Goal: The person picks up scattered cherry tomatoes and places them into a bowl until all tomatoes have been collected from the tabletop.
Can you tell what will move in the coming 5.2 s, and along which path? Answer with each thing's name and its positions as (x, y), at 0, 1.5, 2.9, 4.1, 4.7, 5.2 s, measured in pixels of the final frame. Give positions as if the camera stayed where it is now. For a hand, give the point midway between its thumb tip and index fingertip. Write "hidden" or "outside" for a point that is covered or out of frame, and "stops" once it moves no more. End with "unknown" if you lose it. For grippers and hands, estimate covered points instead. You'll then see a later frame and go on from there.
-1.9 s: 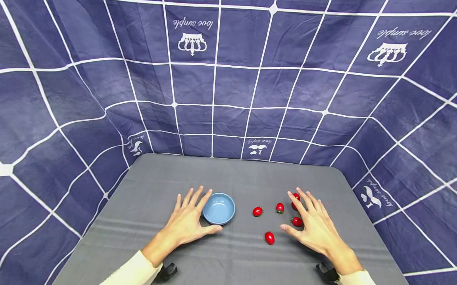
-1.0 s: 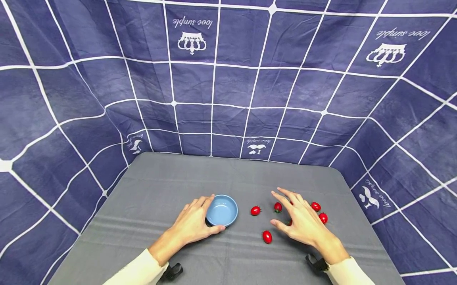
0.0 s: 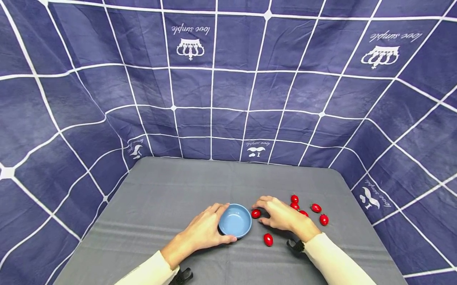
red cherry tomato: (256, 214) (245, 209) (236, 223) stops
right hand: (254, 217) (242, 214) (236, 218) (261, 240) (262, 247) (263, 246)

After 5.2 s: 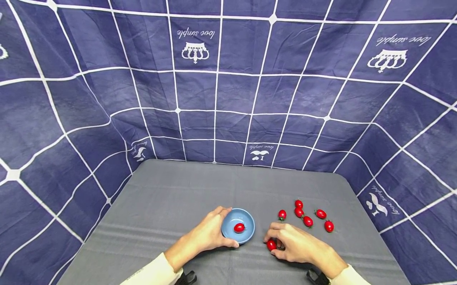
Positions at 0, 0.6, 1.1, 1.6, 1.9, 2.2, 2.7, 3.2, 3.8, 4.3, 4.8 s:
red cherry tomato: (271, 245) (270, 242) (266, 233) (261, 225) (255, 219) (246, 216) (239, 218) (234, 232) stops
right hand: (267, 252) (265, 250) (263, 241) (257, 231) (250, 225) (242, 223) (234, 224) (231, 225) (236, 224) (247, 223) (261, 221)

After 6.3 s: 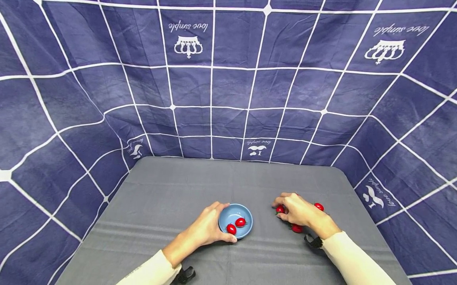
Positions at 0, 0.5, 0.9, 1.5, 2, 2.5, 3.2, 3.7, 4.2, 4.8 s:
red cherry tomato: (280, 210) (280, 210) (279, 209) (276, 205) (271, 203) (263, 203) (252, 204) (244, 207) (238, 208) (233, 217)
right hand: (274, 214) (275, 214) (275, 213) (272, 210) (267, 209) (259, 208) (246, 211) (238, 213) (233, 215) (233, 213)

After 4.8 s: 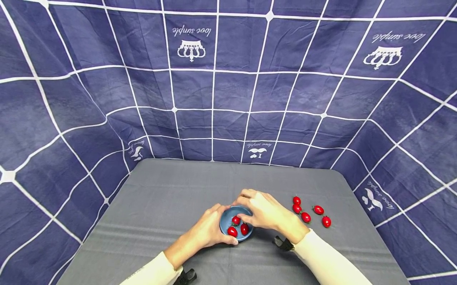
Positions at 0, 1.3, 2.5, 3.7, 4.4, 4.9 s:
red cherry tomato: hidden hidden (298, 230) (296, 227) (290, 223) (285, 220)
right hand: (234, 214) (275, 221) (294, 233) (292, 232) (287, 228) (282, 226)

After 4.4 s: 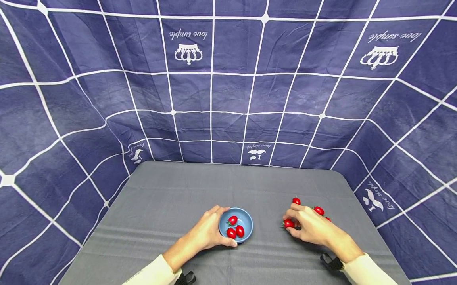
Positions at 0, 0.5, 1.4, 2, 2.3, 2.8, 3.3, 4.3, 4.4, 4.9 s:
red cherry tomato: (288, 224) (283, 222) (271, 217) (262, 215) (258, 215) (252, 216) (248, 216) (241, 222) stops
right hand: (286, 229) (281, 227) (267, 223) (256, 220) (253, 221) (247, 222) (242, 222) (240, 220) (241, 220) (247, 218)

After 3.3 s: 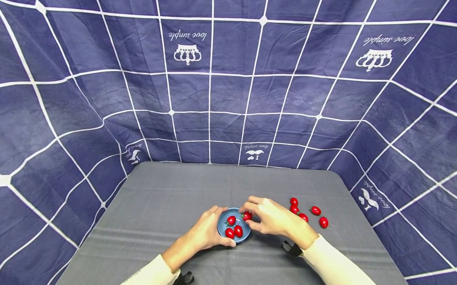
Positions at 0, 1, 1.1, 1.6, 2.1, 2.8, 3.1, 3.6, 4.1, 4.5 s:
right hand: (241, 222) (239, 220) (240, 220) (246, 217) (260, 213) (279, 209) (286, 211) (289, 216) (289, 215) (286, 212)

